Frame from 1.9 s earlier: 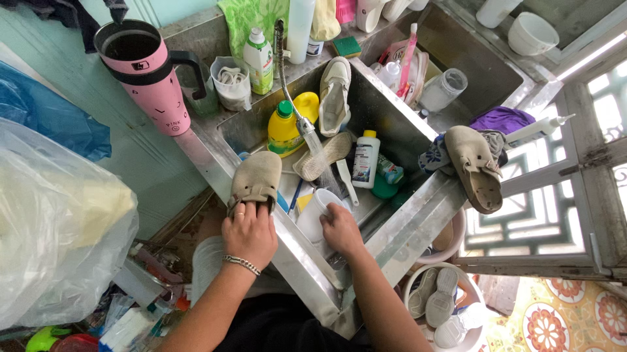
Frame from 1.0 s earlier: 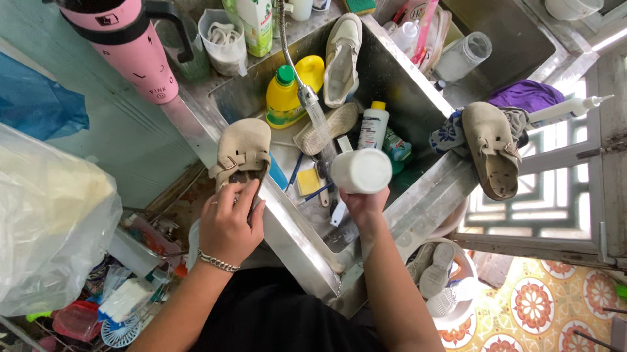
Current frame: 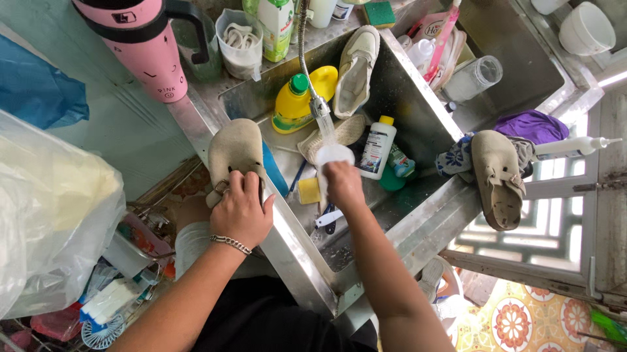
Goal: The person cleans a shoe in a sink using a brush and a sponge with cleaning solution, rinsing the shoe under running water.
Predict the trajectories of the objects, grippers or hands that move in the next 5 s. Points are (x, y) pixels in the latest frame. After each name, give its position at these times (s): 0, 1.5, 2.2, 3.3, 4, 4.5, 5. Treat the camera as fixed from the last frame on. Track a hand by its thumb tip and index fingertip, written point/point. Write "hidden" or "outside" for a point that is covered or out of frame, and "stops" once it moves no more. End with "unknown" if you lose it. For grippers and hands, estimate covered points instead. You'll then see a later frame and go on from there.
beige suede clog with buckle: (236, 161) (235, 160) (237, 162) (245, 177) stops
small white plastic cup: (334, 163) (370, 165) (336, 168) (334, 164) stops
left hand: (274, 199)/(254, 184) (276, 194)/(254, 181) (279, 194)/(255, 184) (245, 225)/(237, 207) (241, 222)/(236, 214) stops
right hand: (330, 178)/(326, 175) (378, 164)/(368, 162) (332, 174)/(336, 173) (335, 169)/(337, 167) stops

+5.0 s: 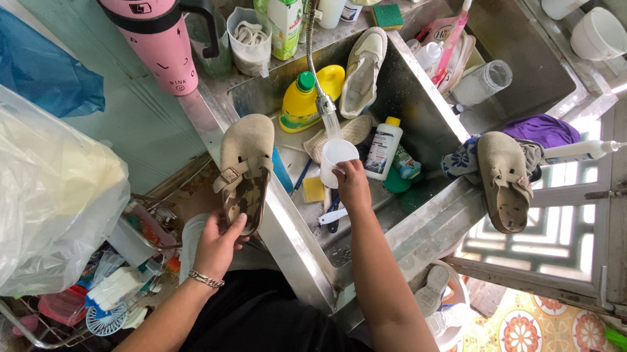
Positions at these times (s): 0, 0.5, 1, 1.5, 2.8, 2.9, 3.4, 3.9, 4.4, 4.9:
beige suede clog with buckle: (245, 173) (244, 174) (246, 172) (248, 170) (281, 145) (288, 150) (288, 138) (292, 140) stops
small white plastic cup: (338, 162) (337, 162) (334, 158) (338, 171) (316, 215) stops
white scrub brush with dark bristles: hidden hidden hidden hidden (340, 176) (342, 176) (343, 162) (339, 138) (328, 151) (330, 151)
left hand: (243, 215)/(239, 212) (241, 215)/(236, 209) (242, 215)/(237, 209) (242, 214)/(240, 210) (259, 186)/(258, 175) (263, 184)/(262, 176) (260, 176)/(252, 164) (262, 175)/(256, 163) stops
right hand: (335, 171)/(338, 165) (334, 172)/(338, 169) (334, 176)/(339, 173) (337, 181)/(341, 177) (333, 195)/(336, 199) (341, 198)/(348, 197) (345, 164)/(346, 163) (335, 132)/(331, 138) (340, 130)/(323, 136) (320, 153)/(332, 161)

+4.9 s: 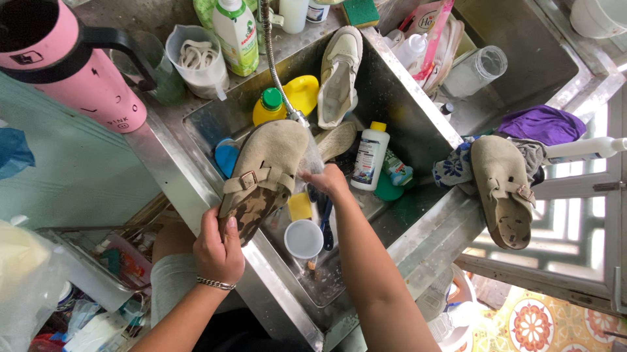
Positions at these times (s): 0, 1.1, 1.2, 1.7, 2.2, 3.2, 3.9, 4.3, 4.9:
beige suede clog with buckle: (265, 178) (288, 188) (304, 200) (349, 202) stops
white cleaning solution bottle: (369, 158) (411, 216) (419, 261) outside outside outside outside outside (382, 333)
yellow bottle cap: (377, 127) (472, 214) (486, 262) (417, 348) (379, 347) (294, 345) outside (289, 351) (294, 271)
white scrub brush with dark bristles: (312, 171) (340, 207) (340, 207) hidden hidden hidden hidden hidden hidden
left hand: (232, 220)/(225, 205) (258, 216)/(251, 199) (277, 213)/(270, 202) (343, 269)/(352, 256) (321, 317)/(299, 310) (306, 335)/(300, 313) outside/(291, 334) outside/(310, 313) (299, 279)/(303, 247)
right hand: (302, 173)/(317, 179) (380, 221)/(405, 210) (386, 265)/(415, 246) outside/(382, 346) outside/(345, 327) outside/(349, 332) outside/(377, 339) outside/(377, 335) (358, 345)/(401, 310)

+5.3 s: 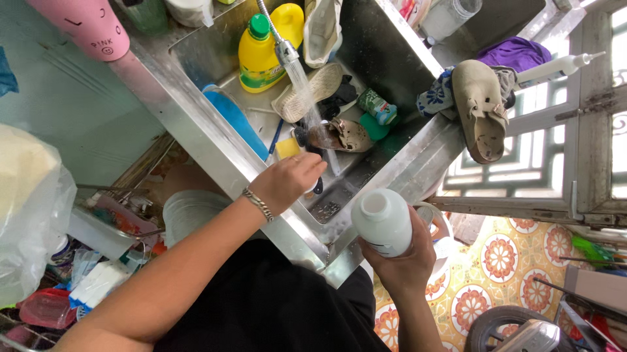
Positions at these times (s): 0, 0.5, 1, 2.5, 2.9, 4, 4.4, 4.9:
white cleaning solution bottle: (382, 223) (380, 223) (371, 223) (328, 237) (321, 219) outside outside outside
yellow bottle cap: (302, 190) (313, 211) (313, 211) (323, 203) (305, 203) outside outside hidden
left hand: (312, 176)/(321, 164) (322, 230)/(322, 194) (325, 230)/(323, 194) (316, 227)/(351, 211) (331, 218)/(356, 173) (250, 140)/(231, 110) (246, 112)/(226, 83) (241, 108)/(222, 81)
right hand: (361, 239)/(403, 205) (383, 228)/(389, 201) (374, 230)/(387, 201) (326, 245)/(333, 203) (315, 222)/(315, 188) outside outside (312, 131)/(326, 133)

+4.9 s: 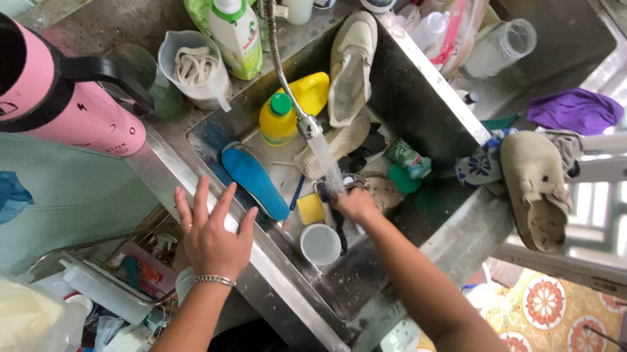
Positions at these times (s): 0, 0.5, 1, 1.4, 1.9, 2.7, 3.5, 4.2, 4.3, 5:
beige suede clog with buckle: (372, 194) (371, 199) (298, 253) (246, 234) (268, 216) (281, 214) (295, 245) (311, 302) (325, 328) (364, 351)
white scrub brush with dark bristles: hidden hidden (364, 210) (364, 210) (359, 189) (320, 272) (358, 302) outside outside outside
bluish-white curved-handle brush: (355, 230) (355, 230) (355, 230) (336, 202) (342, 200) stops
left hand: (254, 213)/(234, 186) (246, 224)/(228, 198) (287, 259)/(310, 267) (284, 285)/(230, 231) (292, 270)/(227, 227) (289, 269)/(241, 233) (287, 283)/(255, 251) (294, 343)/(272, 298) outside/(289, 320) outside/(350, 342)
right hand: (335, 195)/(350, 194) (332, 195)/(351, 187) (294, 310)/(298, 289) (350, 201)/(357, 188) (358, 198)/(363, 181) (341, 255)/(343, 254) (323, 260)/(325, 251) (415, 314)/(424, 267) (423, 332)/(435, 292) (393, 347)/(388, 328)

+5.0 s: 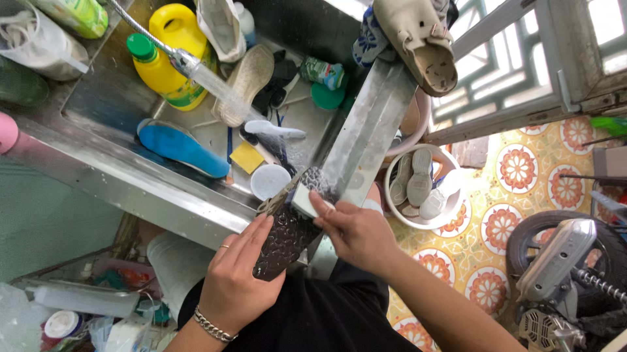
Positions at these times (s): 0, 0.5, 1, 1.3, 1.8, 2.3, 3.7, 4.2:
white scrub brush with dark bristles: (310, 202) (312, 197) (334, 194) (317, 220) (332, 204) (334, 202) (291, 231) (296, 226)
left hand: (281, 266)/(267, 216) (283, 269)/(269, 217) (292, 266)/(266, 216) (290, 265)/(266, 217) (292, 266)/(269, 217) (290, 270)/(269, 216) (303, 274)/(262, 218) (303, 272)/(261, 224)
right hand: (327, 219)/(318, 206) (328, 222)/(319, 203) (341, 230)/(329, 200) (330, 250)/(320, 222) (337, 243)/(324, 231) (339, 234)/(330, 231) (324, 254)/(305, 228) (338, 243)/(303, 225)

